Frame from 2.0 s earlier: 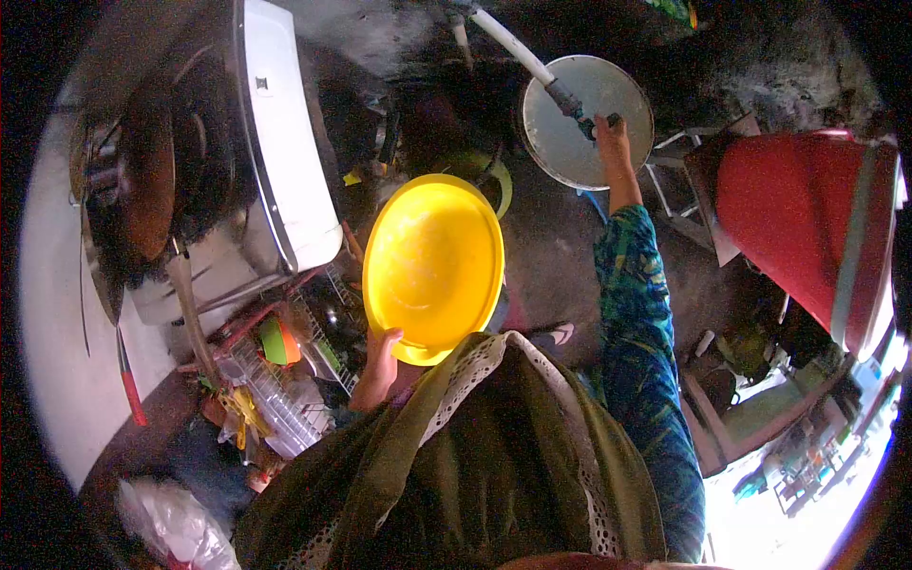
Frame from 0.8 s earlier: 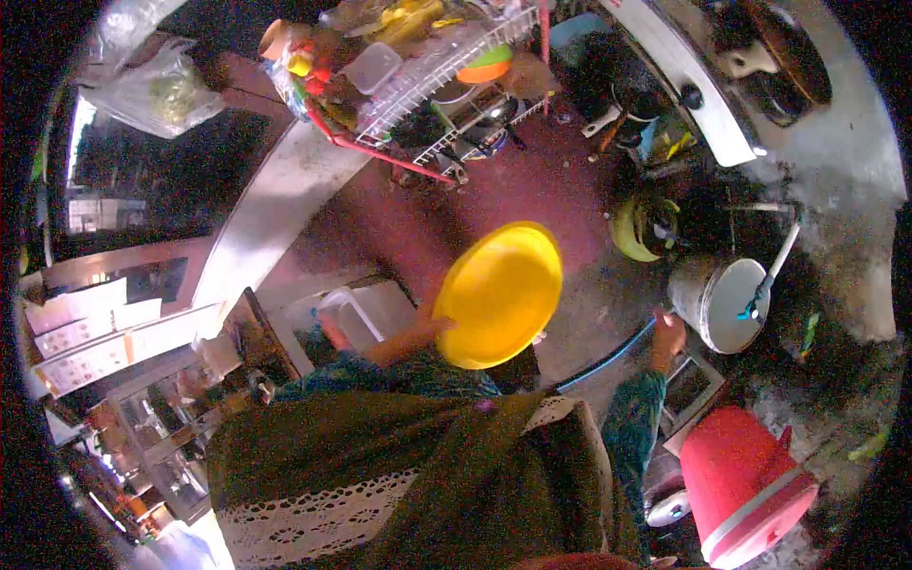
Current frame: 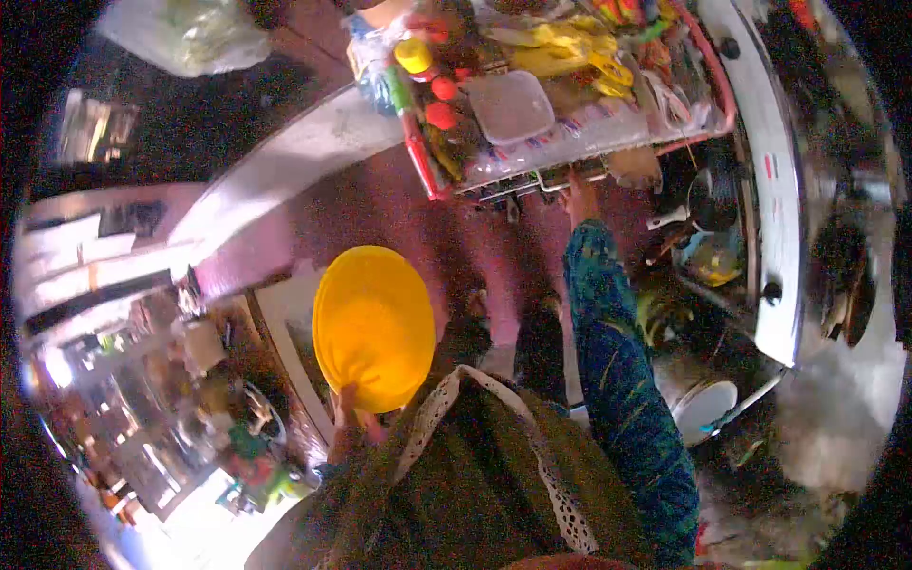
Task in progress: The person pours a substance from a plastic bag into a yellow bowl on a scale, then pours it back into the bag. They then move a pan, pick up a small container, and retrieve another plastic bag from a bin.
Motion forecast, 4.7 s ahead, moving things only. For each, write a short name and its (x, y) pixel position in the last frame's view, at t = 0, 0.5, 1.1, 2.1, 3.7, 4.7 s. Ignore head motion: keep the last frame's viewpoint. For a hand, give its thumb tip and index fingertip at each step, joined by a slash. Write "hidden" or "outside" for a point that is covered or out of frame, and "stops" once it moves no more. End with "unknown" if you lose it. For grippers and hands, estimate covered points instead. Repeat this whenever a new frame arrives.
yellow plastic bowl: (373, 328) (423, 396) (403, 508) outside (379, 543) (379, 543)
left hand: (357, 384)/(355, 371) (417, 448)/(407, 428) (423, 540)/(408, 524) outside (398, 568)/(398, 561) (429, 563)/(429, 560)
right hand: (570, 169)/(566, 171) (588, 203)/(585, 192) (571, 316)/(571, 317) (411, 554)/(408, 550) (415, 549)/(404, 547) (431, 511)/(428, 507)

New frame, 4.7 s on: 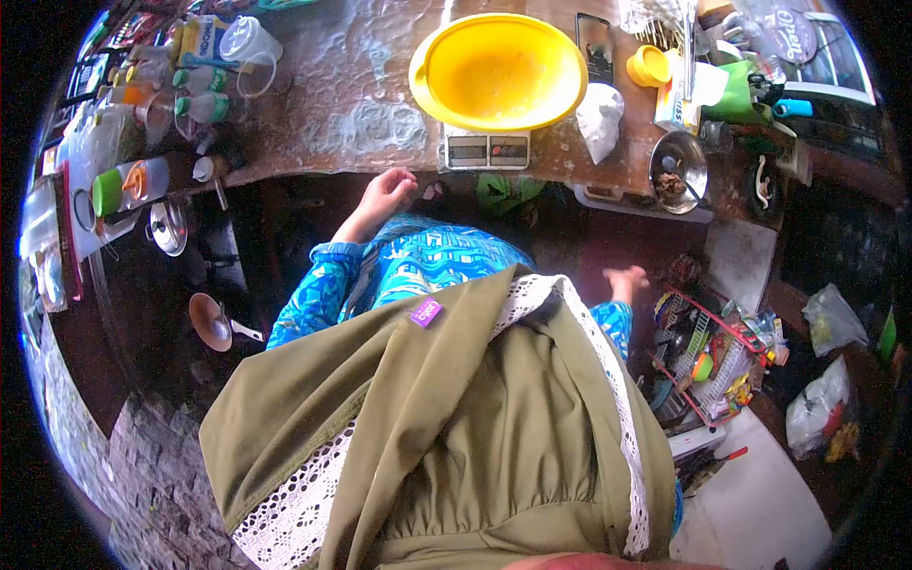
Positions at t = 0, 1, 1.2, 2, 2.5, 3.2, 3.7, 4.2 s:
clear plastic ingredient bag: (600, 120) (600, 120) (600, 120) (598, 117) (607, 132) (599, 138) (603, 134) (607, 145)
left hand: (410, 178)/(414, 176) (427, 190)/(427, 183) (433, 192)/(434, 184) (449, 194)/(431, 154) (496, 202)/(476, 203) (615, 154)/(611, 140) (617, 152)/(619, 144) (626, 152)/(625, 138)
right hand: (613, 258)/(629, 265) (620, 251)/(616, 254) (608, 220)/(610, 215) (607, 123)/(627, 115) (621, 125)/(625, 126) (623, 151)/(622, 147) (617, 150)/(623, 148) (635, 144)/(640, 138)

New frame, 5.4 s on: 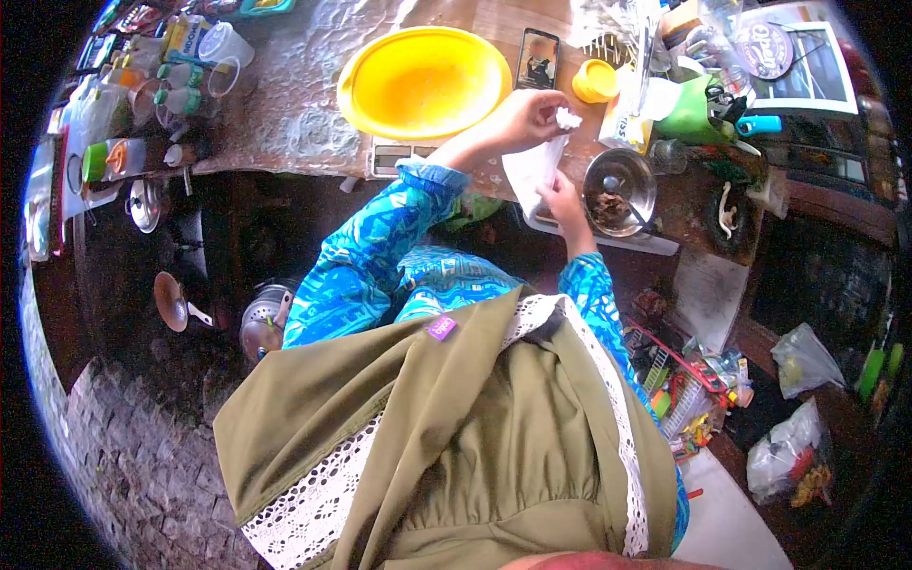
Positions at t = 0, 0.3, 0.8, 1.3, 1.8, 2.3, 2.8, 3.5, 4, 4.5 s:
clear plastic ingredient bag: (536, 168) (567, 184) (518, 89) (467, 50) (469, 65) (459, 53) (438, 30) (408, 43) (394, 46) (389, 38)
left hand: (564, 126)/(573, 109) (620, 155)/(626, 133) (391, 82)/(394, 75) (387, 91)/(393, 73) (442, 57)/(447, 44) (431, 33)/(437, 27) (402, 41)/(407, 34) (387, 33)/(399, 26) (357, 21)/(368, 16) (339, 23)/(349, 19)
right hand: (532, 182)/(537, 165) (582, 166)/(533, 156) (534, 99)/(559, 77) (481, 66)/(495, 31) (479, 87)/(502, 50) (488, 77)/(511, 28) (450, 33)/outside (409, 44)/(397, 10) (430, 38)/(419, 9) (448, 18)/(448, 8)

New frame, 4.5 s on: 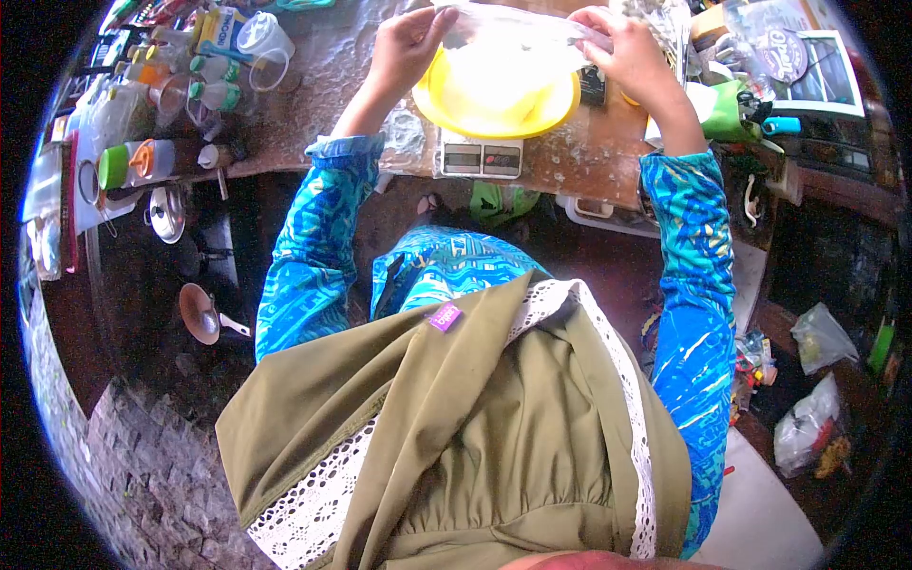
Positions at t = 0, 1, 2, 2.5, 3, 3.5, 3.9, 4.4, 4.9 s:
clear plastic ingredient bag: (509, 40) (510, 40) (513, 37) (512, 37) (522, 33) (508, 41) (505, 46) (507, 41) (481, 34)
left hand: (446, 16)/(449, 13) (442, 11)/(440, 1) (438, 10)/(439, 3) (440, 12)/(447, 6) (494, 30)/(500, 12) (493, 74)/(484, 57) (505, 80)/(496, 60) (496, 65)/(491, 54) (485, 75)/(480, 65)
right hand: (583, 34)/(577, 23) (593, 20)/(595, 18) (600, 15)/(604, 18) (596, 17)/(601, 19) (535, 34)/(561, 2) (546, 23)/(553, 6) (544, 24)/(544, 4) (513, 92)/(530, 90) (520, 77)/(524, 79)

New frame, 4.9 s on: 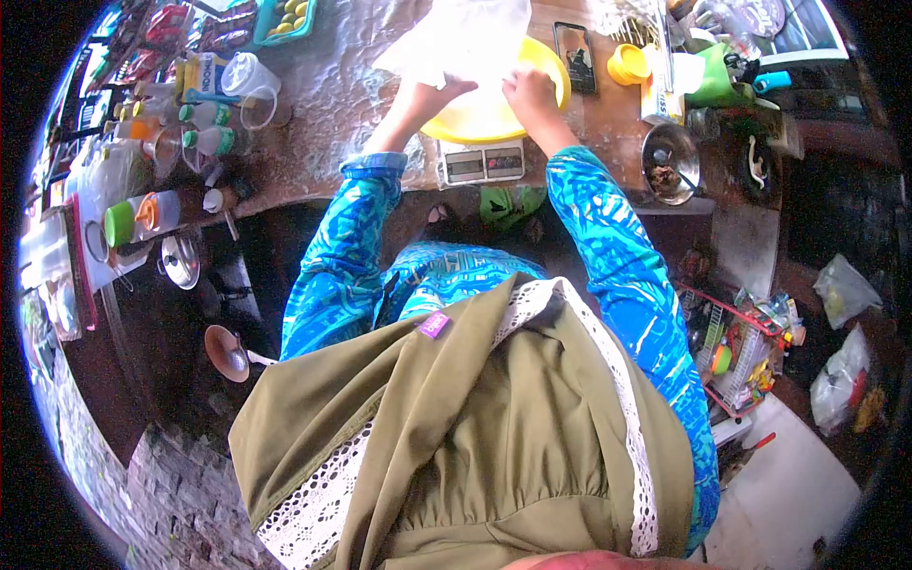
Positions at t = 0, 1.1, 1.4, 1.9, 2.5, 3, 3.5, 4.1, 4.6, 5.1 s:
clear plastic ingredient bag: (459, 40) (409, 37) (424, 137) (506, 248) (451, 202) (459, 206) hidden hidden hidden hidden
small square beige container: (602, 194) (602, 194) (602, 194) (602, 194) (602, 194) (602, 194) (533, 171) (568, 228) (491, 244) (490, 243)
left hand: (470, 79)/(463, 70) (442, 71)/(443, 61) (375, 134)/(352, 108) (511, 270)/(501, 238) (462, 310)/(458, 302) (477, 299)/(473, 290) (496, 289)/(495, 281) (506, 261)/(507, 259) (481, 267)/(472, 255) (480, 264)/(475, 258)
right hand: (505, 75)/(509, 76) (480, 91)/(486, 67) (487, 157)/(482, 148) (518, 246)/(518, 239) (449, 199)/(450, 190) (464, 209)/(463, 200) (554, 180)/(564, 174) (590, 232)/(597, 224) (532, 183)/(536, 172) (524, 149)/(528, 143)

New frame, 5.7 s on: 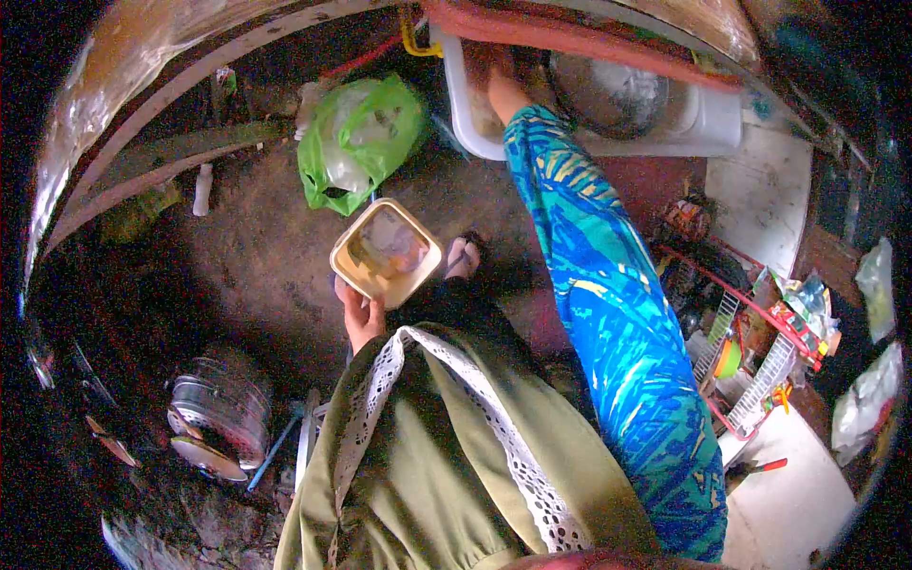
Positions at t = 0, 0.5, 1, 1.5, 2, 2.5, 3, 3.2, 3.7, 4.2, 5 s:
small square beige container: (386, 254) (384, 251) (391, 249) (377, 266) (383, 240) (527, 94) (544, 85) (544, 85) (544, 85) hidden hidden
knotted plastic bag of white powder: hidden hidden hidden (482, 54) (562, 114) (672, 230) (758, 379) hidden hidden hidden hidden
left hand: (375, 291)/(355, 272) (375, 289)/(354, 272) (379, 287)/(365, 272) (367, 302)/(352, 286) (366, 296)/(343, 265) (490, 110)/(467, 98) (793, 463)/(813, 333) unknown
right hand: (471, 33)/(480, 26) (462, 40)/(474, 35) (460, 40)/(475, 34) (483, 70)/(494, 49) (598, 146)/(618, 129) (695, 271)/(692, 258) (746, 366)/(733, 331) (776, 522)/(777, 493) unknown

